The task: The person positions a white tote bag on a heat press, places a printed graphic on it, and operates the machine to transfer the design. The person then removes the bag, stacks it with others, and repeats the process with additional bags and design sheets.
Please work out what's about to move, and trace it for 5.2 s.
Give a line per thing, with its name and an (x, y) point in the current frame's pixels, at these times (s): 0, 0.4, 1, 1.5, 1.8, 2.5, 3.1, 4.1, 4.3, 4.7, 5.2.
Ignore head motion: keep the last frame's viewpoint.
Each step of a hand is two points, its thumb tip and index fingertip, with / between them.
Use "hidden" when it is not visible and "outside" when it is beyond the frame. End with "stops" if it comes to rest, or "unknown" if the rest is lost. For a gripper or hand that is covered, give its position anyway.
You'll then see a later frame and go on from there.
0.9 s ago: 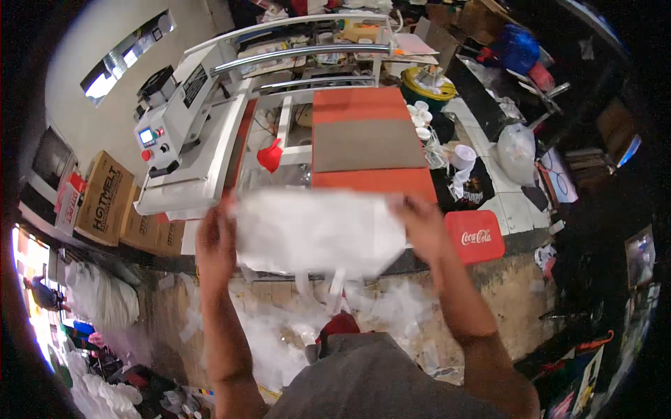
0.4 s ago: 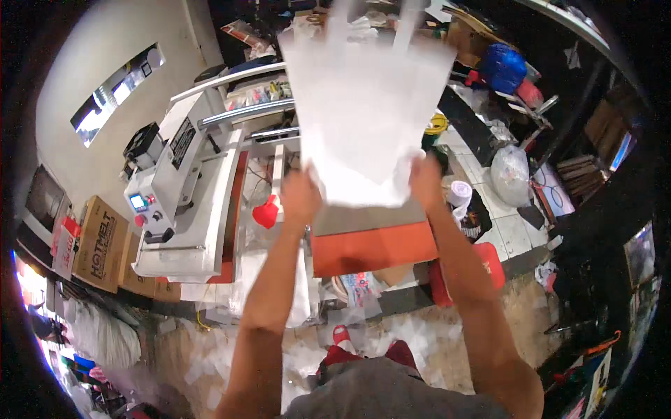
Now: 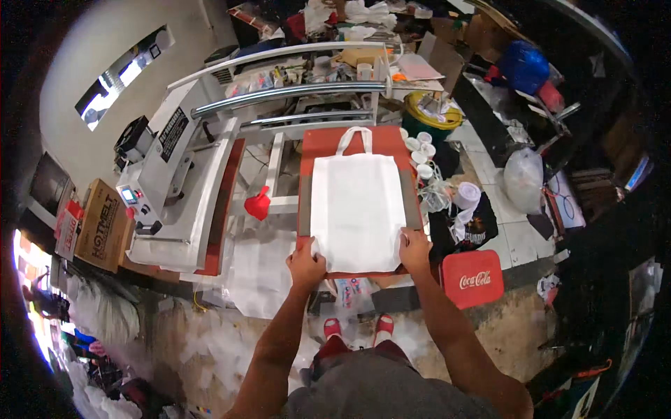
printed DepEd transfer sheet: (353, 292) (353, 292) (353, 292) (355, 293) (356, 293) (359, 294) (358, 204) (356, 206) (356, 205) (355, 205) (335, 213)
left hand: (317, 256)/(312, 240) (317, 261)/(311, 244) (316, 258)/(312, 243) (284, 354)/(282, 350) (285, 400)/(282, 397) (332, 292)/(330, 280) (321, 213)/(313, 203) (328, 229)/(325, 212) (328, 229)/(325, 211) (329, 229)/(324, 211) (319, 225)/(302, 205)
right hand: (404, 237)/(406, 231) (407, 241)/(410, 235) (408, 240)/(412, 235) (378, 304)/(380, 302) (366, 289)/(369, 286) (390, 256)/(389, 254) (392, 210)/(402, 197) (381, 229)/(388, 212) (381, 229)/(388, 212) (376, 225)/(382, 208) (351, 216)/(351, 209)

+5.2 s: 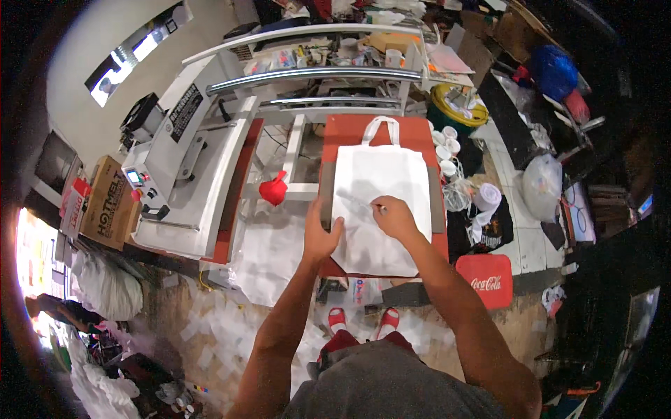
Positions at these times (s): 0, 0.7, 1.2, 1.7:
printed DepEd transfer sheet: (356, 207) (359, 241) (346, 264) (370, 288)
left hand: (340, 220)/(323, 198) (343, 258)/(340, 229) (346, 287)/(339, 270) (362, 304)/(354, 288)
right hand: (374, 213)/(374, 206) (398, 254)/(399, 245) (401, 269)/(400, 267) (409, 276)/(418, 277)

